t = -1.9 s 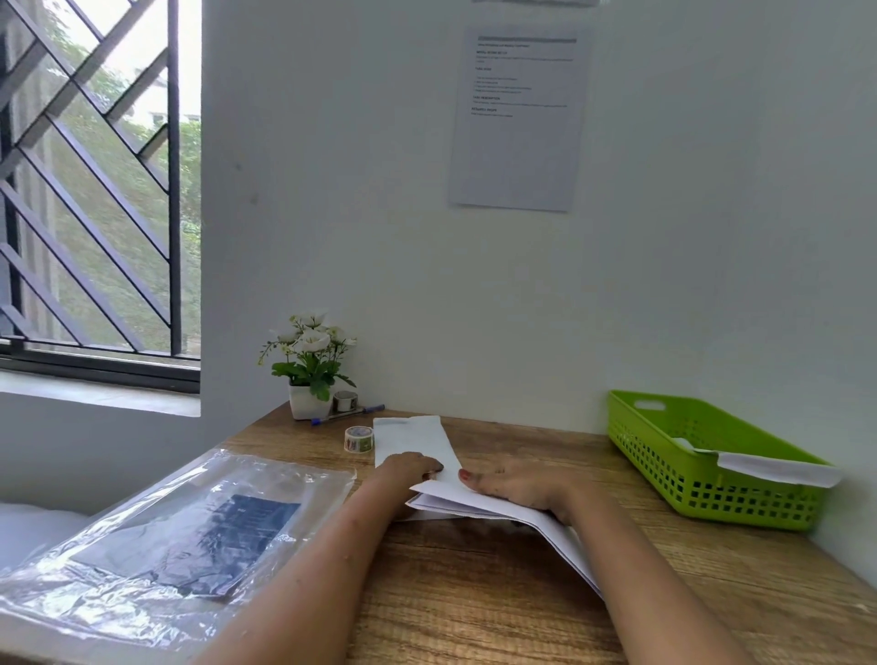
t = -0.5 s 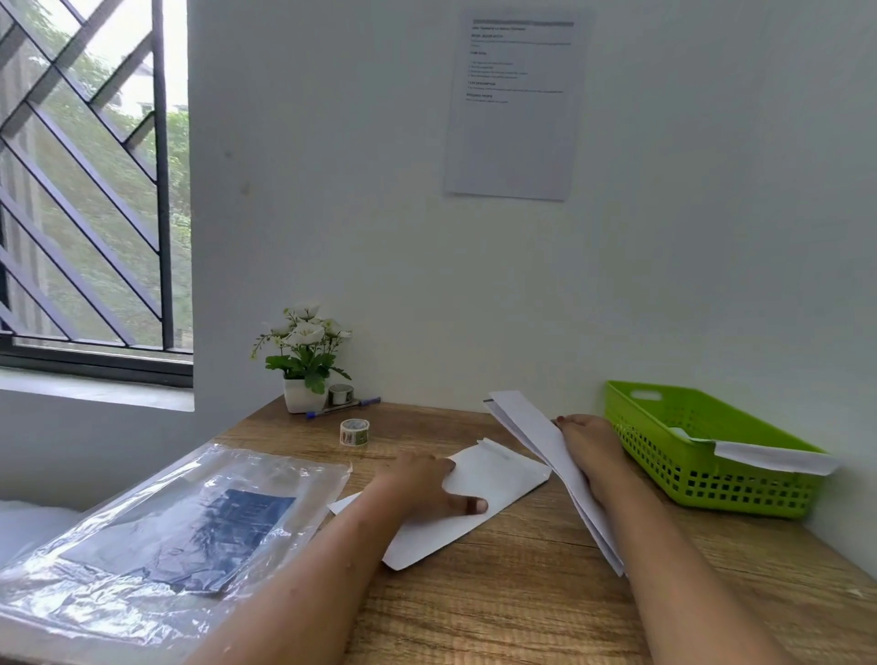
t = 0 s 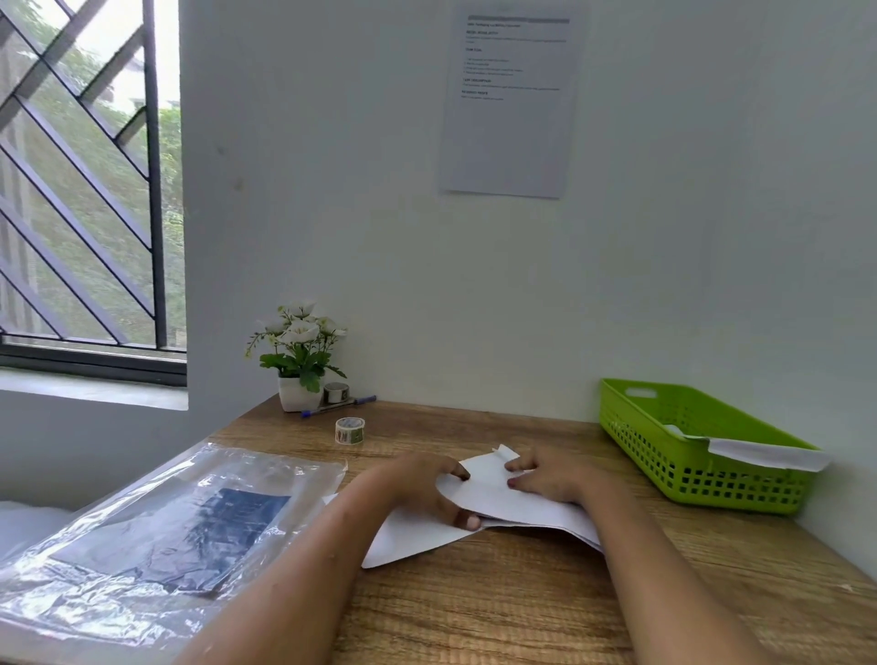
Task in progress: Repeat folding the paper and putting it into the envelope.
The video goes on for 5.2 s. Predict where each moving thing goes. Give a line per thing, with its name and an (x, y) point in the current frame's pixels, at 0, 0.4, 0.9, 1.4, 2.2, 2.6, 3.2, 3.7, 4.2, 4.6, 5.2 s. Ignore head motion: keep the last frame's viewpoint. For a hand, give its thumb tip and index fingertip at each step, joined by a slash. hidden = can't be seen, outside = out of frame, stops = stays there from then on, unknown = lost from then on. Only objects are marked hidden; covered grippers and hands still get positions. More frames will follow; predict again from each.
white envelope: (428, 521) (429, 519) (428, 521) (436, 503) (438, 503) (438, 503) (431, 503) (431, 494) (480, 374) (412, 427) (415, 420)
folded white paper: (528, 506) (519, 496) (519, 501) (530, 485) (526, 479) (529, 479) (527, 481) (527, 484) (557, 458) (515, 480) (516, 470)
left hand: (478, 522)/(468, 472) (458, 506)/(432, 454) (453, 505)/(439, 467) (449, 458)/(454, 455) (445, 455)/(457, 455) (446, 458)/(455, 460) (441, 456)/(444, 460) (440, 434)/(436, 435) (473, 436)/(475, 389) (474, 465)/(465, 446) (426, 435)/(437, 427)
right hand: (507, 477)/(504, 460) (514, 475)/(519, 461) (507, 480)/(513, 469) (506, 455)/(514, 439) (501, 447)/(514, 438) (497, 452)/(512, 454) (493, 455)/(514, 436) (496, 455)/(509, 456) (532, 415)/(539, 416) (462, 429)/(462, 453) (471, 415)/(471, 446)

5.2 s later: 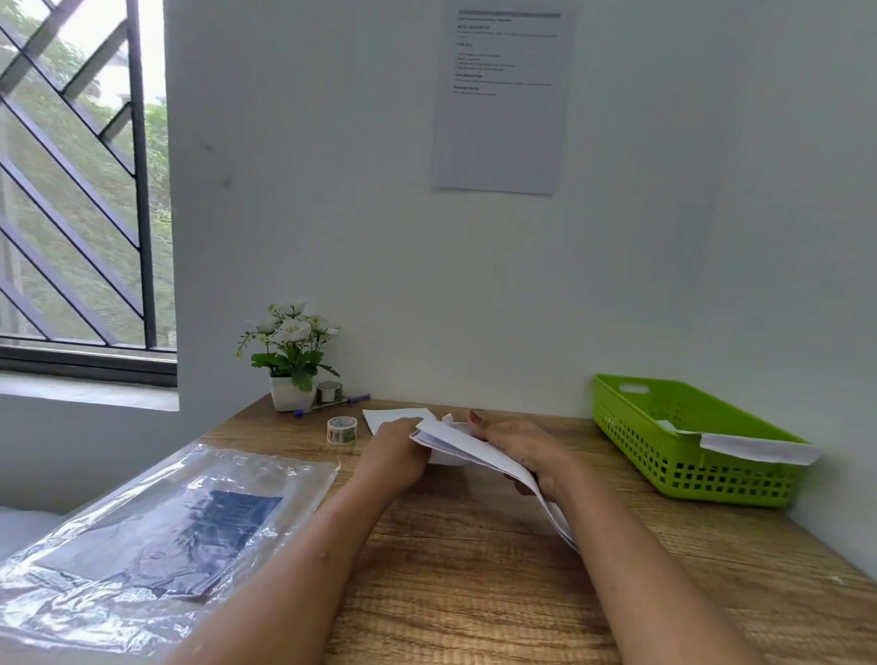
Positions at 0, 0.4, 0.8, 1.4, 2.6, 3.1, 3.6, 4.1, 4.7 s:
white envelope: (408, 418) (420, 421) (426, 427) (437, 429) (433, 425) (428, 424) (415, 427) stops
folded white paper: (510, 468) (518, 468) (522, 467) (536, 471) (491, 498) (457, 502) (441, 497) (438, 494) (443, 479)
left hand: (419, 434)/(430, 425) (430, 423)/(433, 436) (430, 432)/(440, 434) (440, 454)/(456, 444) (432, 437)/(457, 438) (422, 432)/(439, 432) (403, 436)/(416, 434) (402, 436)/(414, 431) (418, 437)/(434, 435)
right hand: (464, 413)/(464, 444) (483, 455)/(488, 451) (489, 453)/(495, 452) (508, 446)/(521, 439) (477, 457)/(472, 430) (447, 489)/(441, 448) (450, 555)/(416, 446) (445, 560)/(409, 452) (431, 506)/(422, 456)

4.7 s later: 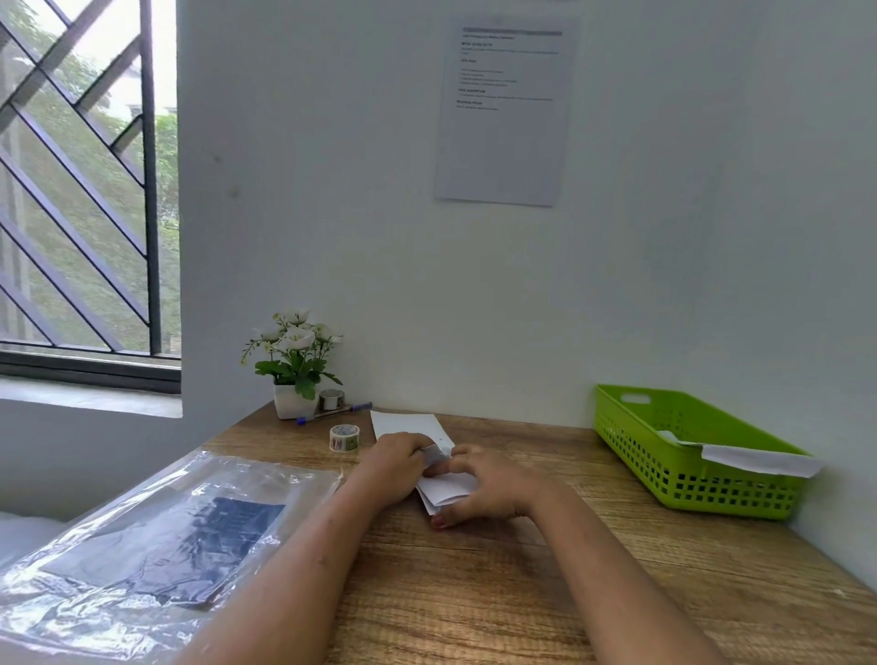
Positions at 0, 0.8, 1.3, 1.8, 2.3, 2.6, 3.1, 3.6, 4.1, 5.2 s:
white envelope: (418, 433) (432, 433) (445, 433) (448, 434) (444, 435) (445, 440) (449, 445) (453, 453) (453, 456) (458, 460)
folded white paper: (445, 488) (451, 466) (465, 460) (467, 461) hidden hidden hidden hidden hidden hidden
left hand: (420, 446)/(436, 444) (429, 444)/(449, 441) (446, 448)/(470, 453) (443, 448)/(464, 451) (437, 451)/(458, 455) (436, 469)/(453, 472) (448, 478)/(451, 475) (457, 482)/(448, 485) (456, 518)/(445, 496) (445, 498)/(445, 491)
right hand: (433, 516)/(424, 465) (456, 478)/(465, 443) (460, 455)/(473, 447) (466, 464)/(475, 454) (442, 494)/(454, 462) (448, 502)/(451, 475) (444, 506)/(452, 490) (454, 499)/(462, 498) (461, 517)/(456, 503) (448, 515)/(460, 505)

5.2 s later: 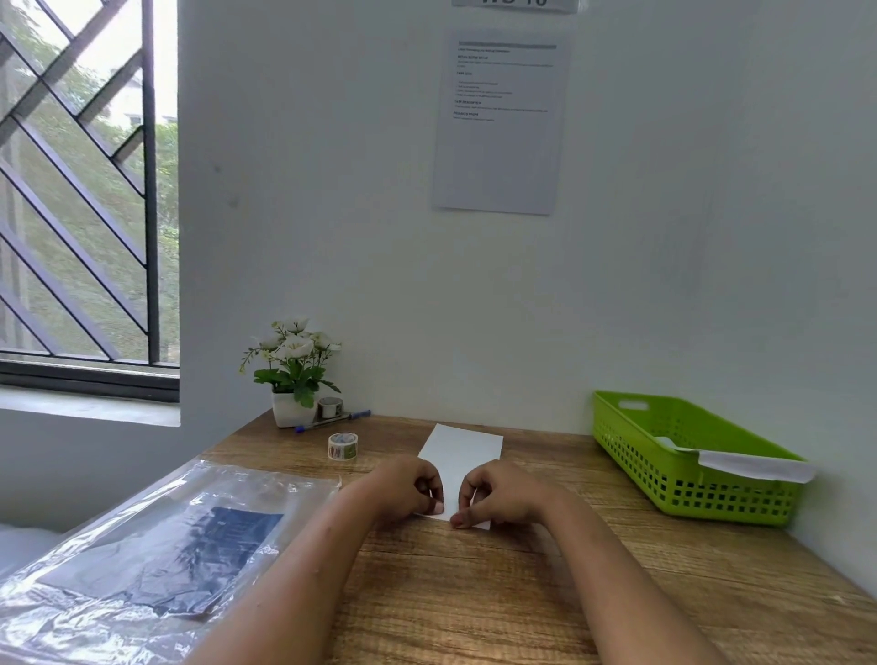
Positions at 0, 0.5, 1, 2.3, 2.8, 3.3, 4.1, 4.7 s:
white envelope: (456, 468) (450, 465) (451, 465) (448, 466) (445, 468) (438, 469) (445, 460) (459, 442)
left hand: (444, 506)/(444, 499) (446, 506)/(446, 498) (442, 506)/(448, 497) (423, 501)/(426, 488) (422, 498)/(391, 481) (431, 498)/(409, 476) (449, 479)/(449, 472) (449, 448)/(459, 416)
right hand: (446, 523)/(458, 513) (451, 509)/(454, 509) (443, 512)/(465, 503) (489, 518)/(466, 506) (489, 519)/(466, 506) (460, 507)/(465, 497) (467, 479)/(469, 456) (470, 428)/(465, 422)

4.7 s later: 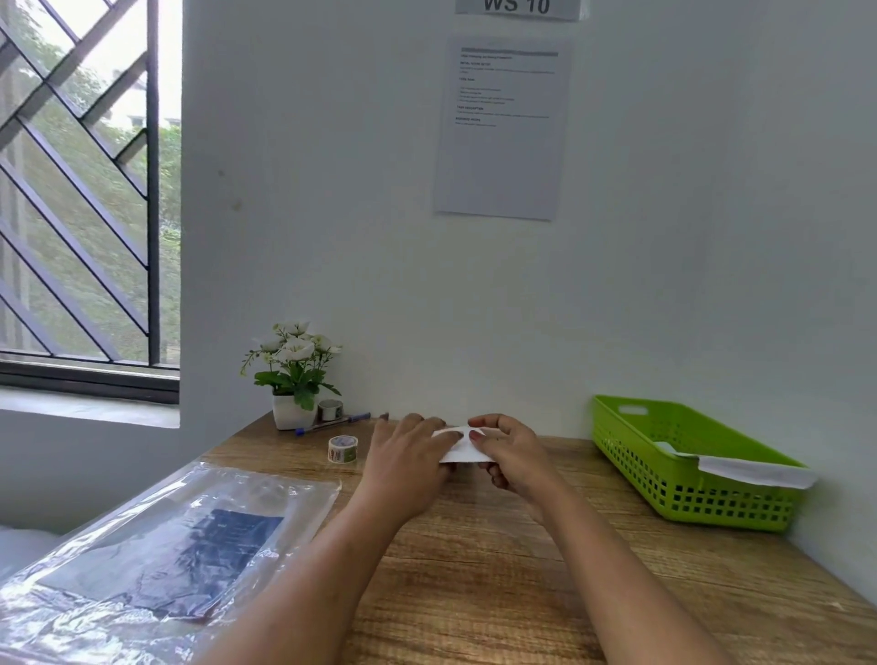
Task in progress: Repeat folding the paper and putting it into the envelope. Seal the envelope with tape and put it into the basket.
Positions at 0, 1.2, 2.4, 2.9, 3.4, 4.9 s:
white envelope: (459, 446) (454, 422) (471, 531) (485, 537) stops
small patterned tape roll: (343, 448) hidden hidden (352, 448) (399, 446) (453, 450)
left hand: (450, 451)/(460, 420) (359, 398)/(379, 402) (380, 482)/(398, 470) (346, 452)/(347, 424) (407, 454)/(396, 449) (451, 453)/(457, 456)
right hand: (471, 432)/(465, 426) (489, 433)/(501, 406) (465, 483)/(466, 447) (448, 500)/(448, 484) (446, 486)/(444, 455) (465, 435)/(467, 433)

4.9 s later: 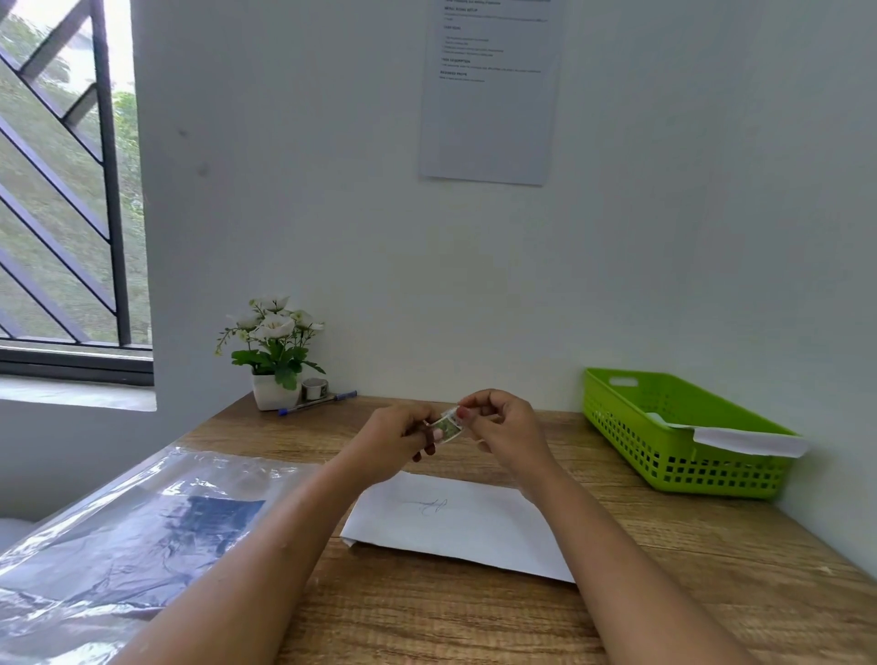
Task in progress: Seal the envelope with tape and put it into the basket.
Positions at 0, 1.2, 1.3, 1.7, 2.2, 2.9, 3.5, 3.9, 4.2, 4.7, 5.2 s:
white envelope: (459, 524) (459, 524) (459, 524) (459, 524) (459, 524) (459, 524) (459, 524) (459, 524) (459, 524) (459, 524) (485, 525)
small patterned tape roll: (443, 428) (355, 434) stops
piece of patterned tape: (455, 415) (465, 430) (465, 434) (514, 450) (584, 498) (578, 512) (577, 518) (572, 518) stops
left hand: (440, 431)/(447, 433) (358, 449)/(347, 432) (366, 455)/(344, 429) (460, 442)/(468, 424) (552, 534)/(556, 492) (552, 536)/(565, 510) (554, 535)/(570, 516) (554, 534)/(563, 509) (553, 533)/(554, 508) (551, 535)/(549, 511) (464, 481)/(439, 455)
right hand: (455, 412)/(457, 409) (474, 428)/(459, 408) (470, 431)/(458, 411) (506, 436)/(490, 441) (577, 488)/(567, 478) (571, 509)/(554, 490) (566, 509)/(554, 486) (560, 523)/(548, 488) (551, 510)/(553, 487) (572, 524)/(558, 488) (579, 532)/(555, 488)

